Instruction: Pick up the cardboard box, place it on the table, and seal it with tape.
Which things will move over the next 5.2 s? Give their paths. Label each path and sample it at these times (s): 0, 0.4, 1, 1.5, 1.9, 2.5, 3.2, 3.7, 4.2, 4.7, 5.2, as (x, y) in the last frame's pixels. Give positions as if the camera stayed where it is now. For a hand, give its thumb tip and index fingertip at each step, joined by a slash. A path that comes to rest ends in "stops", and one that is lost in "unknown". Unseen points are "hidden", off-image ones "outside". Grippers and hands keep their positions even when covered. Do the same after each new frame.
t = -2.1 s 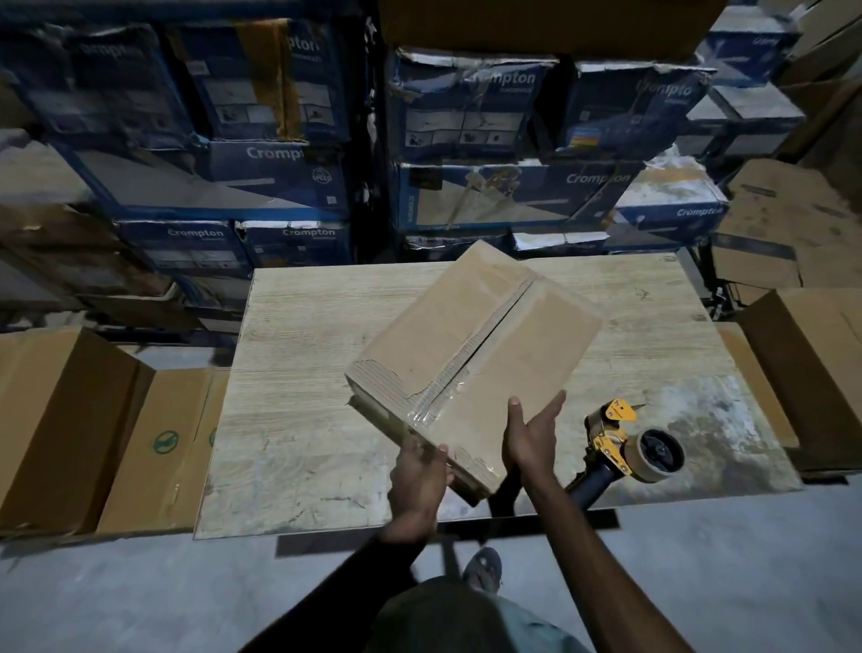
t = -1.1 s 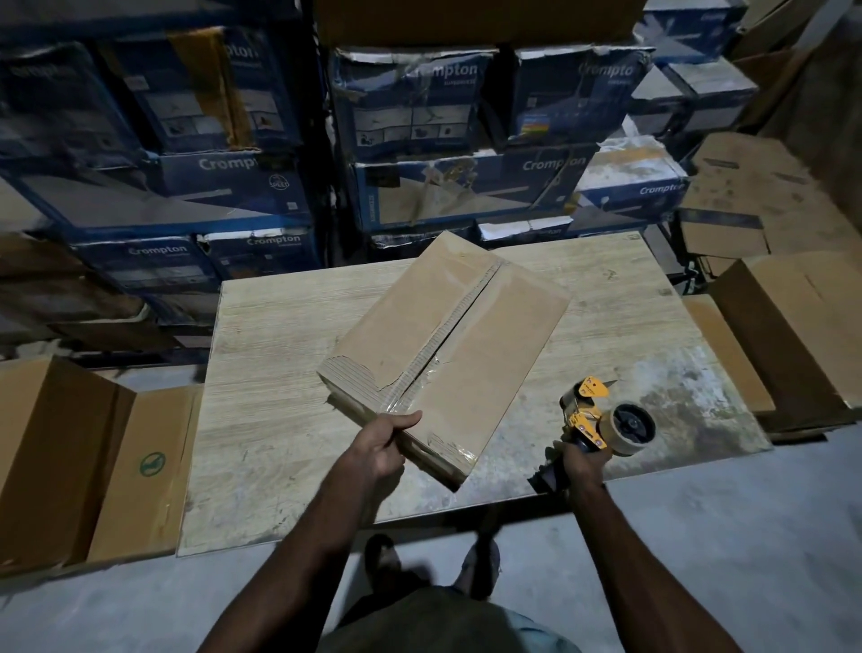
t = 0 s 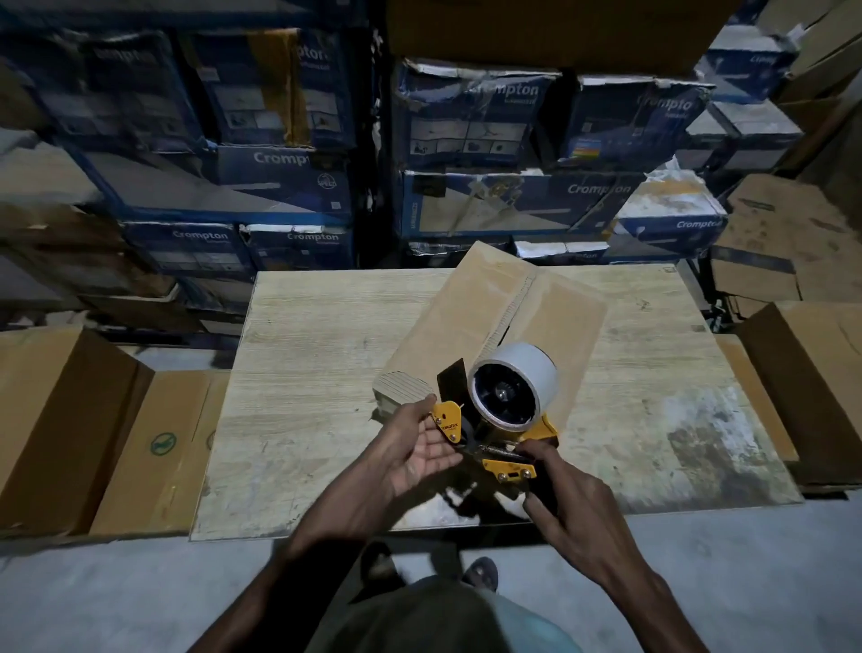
yellow and black tape dispenser: (501, 417) (488, 418) (498, 407) (451, 405) (457, 413) (457, 412) (453, 414) (453, 413) (458, 415) (530, 465) (533, 467)
left hand: (434, 400)/(456, 424) (427, 439)/(435, 438) (438, 436)/(439, 440) (405, 409)/(404, 414) (351, 370)/(348, 375) (361, 375)/(357, 379) (371, 388)/(357, 380) (380, 408)/(364, 369) (394, 416)/(405, 383) (392, 415)/(406, 386) (467, 476)/(474, 465)
right hand: (526, 498)/(517, 445) (516, 499)/(507, 448) (518, 482)/(514, 433) (473, 466)/(469, 440) (494, 472)/(484, 440) (494, 468)/(482, 434) (490, 463)/(482, 436) (488, 462)/(481, 434) (494, 470)/(486, 440) (584, 528)/(564, 485) (586, 521)/(568, 488)

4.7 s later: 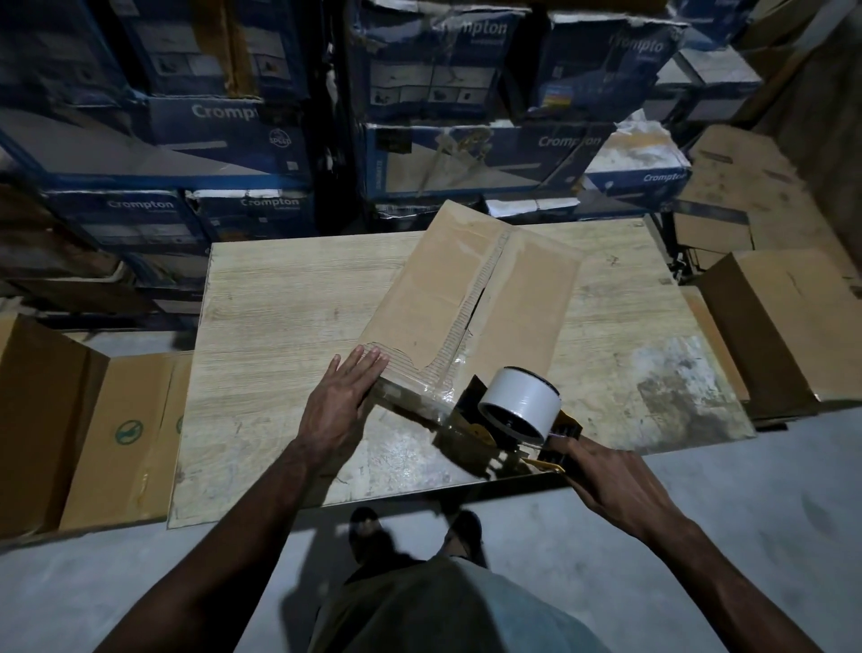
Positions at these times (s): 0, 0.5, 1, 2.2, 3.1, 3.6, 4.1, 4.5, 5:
small flat cardboard box: (471, 320) (469, 318) (470, 318) (474, 318) (490, 316) (496, 320) (486, 320) (478, 319) (473, 324)
yellow and black tape dispenser: (512, 424) (517, 426) (544, 435) (628, 472) (562, 467) (591, 503) (633, 421) (616, 411) (616, 402)
left hand: (370, 386)/(382, 355) (450, 440)/(456, 428) (441, 436)/(461, 397) (470, 447)/(510, 417) (496, 444)/(510, 417) (502, 440)/(514, 414) (492, 456)/(512, 417) (496, 453)/(511, 418) (366, 366)/(374, 340)
right hand: (565, 479)/(545, 441) (566, 473)/(548, 444) (593, 489)/(577, 456) (690, 546)/(659, 499) (582, 519)/(570, 486) (589, 561)/(588, 546) (594, 445)/(612, 432) (579, 429)/(591, 432) (540, 451)/(542, 406)

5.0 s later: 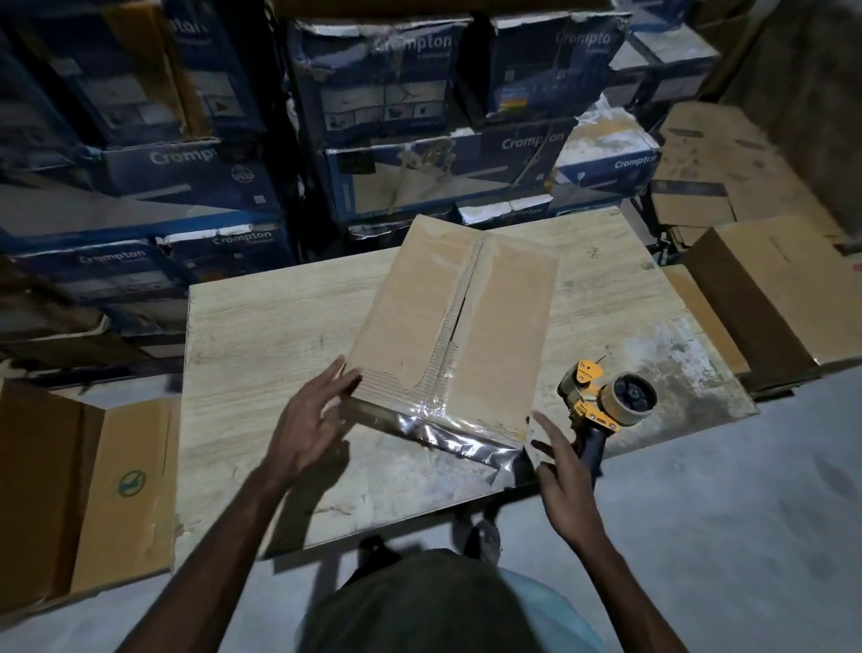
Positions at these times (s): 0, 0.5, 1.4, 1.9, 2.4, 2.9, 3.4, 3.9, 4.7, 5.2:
small flat cardboard box: (455, 339) (449, 342) (459, 326) (461, 324) (460, 321) (459, 325) (460, 323) (460, 322) (504, 314) outside
left hand: (350, 396)/(357, 368) (327, 401)/(355, 365) (374, 412)/(373, 388) (436, 411)/(440, 407) (470, 416)/(444, 412) (460, 419)/(444, 403) (382, 412)/(361, 398) (381, 333)/(394, 351) (448, 296)/(418, 287) (817, 331)/(725, 293)
right hand: (539, 460)/(535, 414) (515, 467)/(510, 410) (531, 425)/(542, 390) (475, 406)/(472, 402) (452, 413)/(474, 409) (458, 419)/(481, 399) (532, 419)/(558, 398) (526, 342)/(548, 342) (552, 364)/(560, 353) outside

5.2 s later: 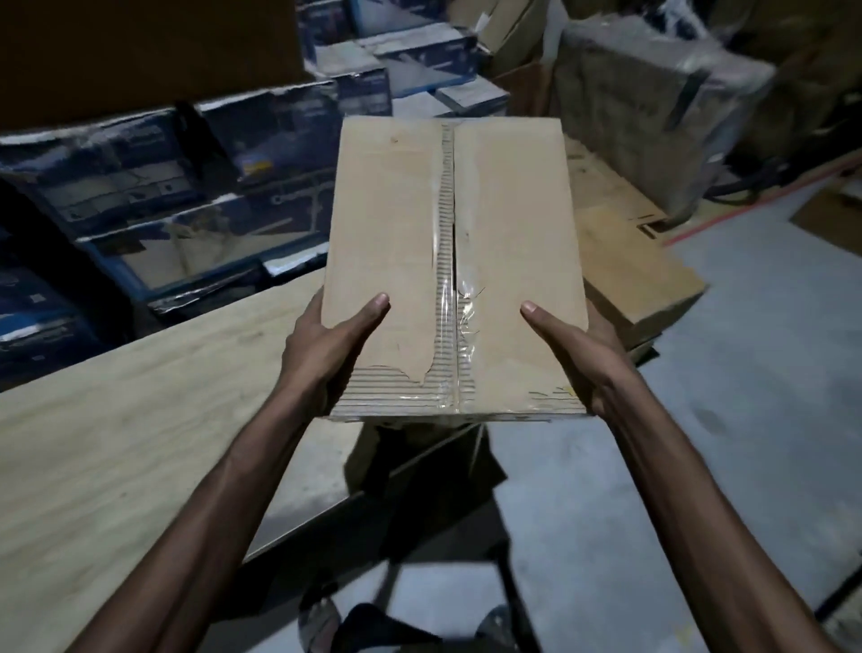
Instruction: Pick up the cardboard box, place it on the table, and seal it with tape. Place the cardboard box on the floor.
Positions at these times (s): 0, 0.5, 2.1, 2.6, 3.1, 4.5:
small flat cardboard box: (455, 269) (603, 237) (533, 279) (531, 293) stops
left hand: (385, 301)/(358, 287) (571, 240)/(530, 241) (533, 291)/(511, 290) (529, 308)/(504, 306) (547, 288)/(528, 292) (686, 373)/(678, 370)
right hand: (524, 309)/(542, 292) (690, 248)/(692, 247) unknown

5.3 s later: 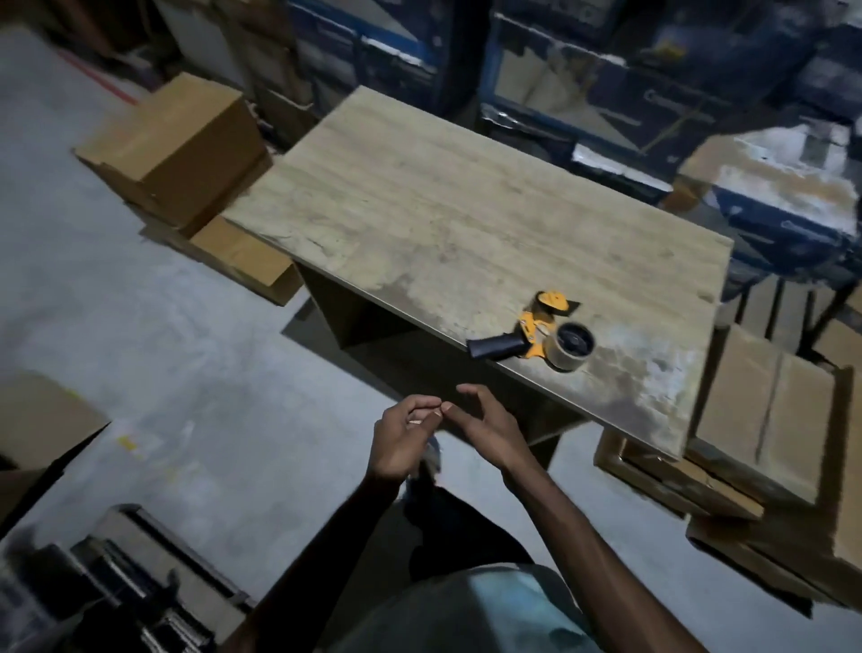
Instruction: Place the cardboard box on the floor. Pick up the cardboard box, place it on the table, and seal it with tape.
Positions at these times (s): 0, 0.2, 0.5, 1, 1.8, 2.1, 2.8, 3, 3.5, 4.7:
large long cardboard box: (175, 145) (175, 145) (175, 145) (175, 145) (175, 145) (175, 145) (189, 140) (178, 134) (104, 51) (196, 128)
left hand: (436, 416)/(442, 409) (374, 349)/(376, 344) (263, 254)/(268, 260) (109, 158)/(115, 162) (32, 76)/(35, 75) (66, 81)/(71, 86) (137, 123)/(135, 124) (123, 108)/(124, 115) outside/(35, 10) (109, 66)/(146, 32)
right hand: (445, 401)/(456, 386) (380, 336)/(391, 323) (272, 245)/(289, 241) (124, 148)/(150, 151) (58, 79)/(86, 93) (114, 95)/(128, 102) (160, 140)/(194, 144) (151, 130)/(186, 134) (84, 33)/(122, 37) (138, 108)/(201, 120)

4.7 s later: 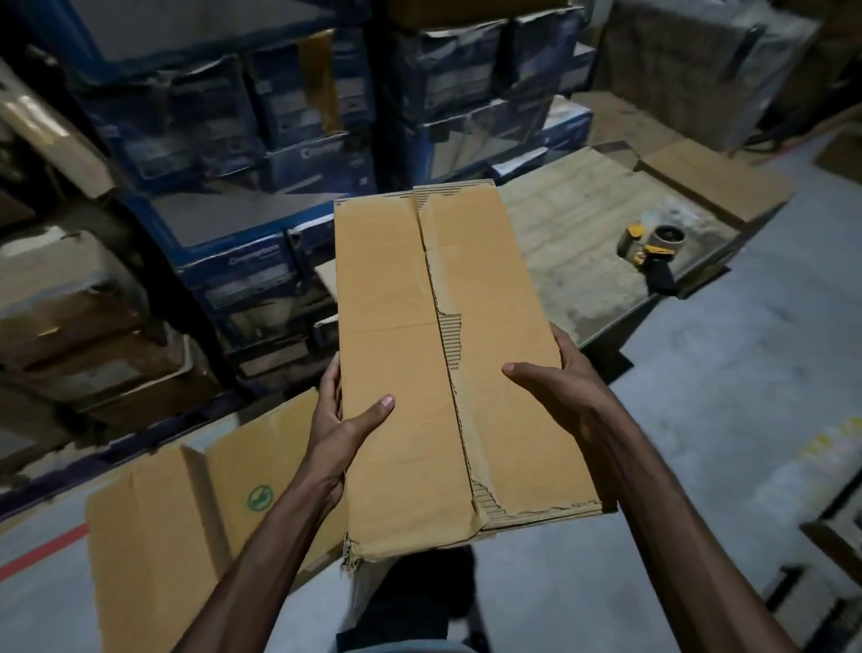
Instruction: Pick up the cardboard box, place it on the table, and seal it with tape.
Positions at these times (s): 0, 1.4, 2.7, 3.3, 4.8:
large long cardboard box: (455, 370) (532, 238) (518, 237) (530, 234) (520, 235)
left hand: (392, 400)/(346, 351) (505, 231)/(484, 225) (427, 181)/(384, 198) (439, 226)/(405, 245) (617, 198)/(599, 183)
right hand: (508, 372)/(532, 327) (591, 170)/(583, 162) (599, 171)/(597, 159) (587, 161)/(576, 143) (651, 264)/(656, 258)

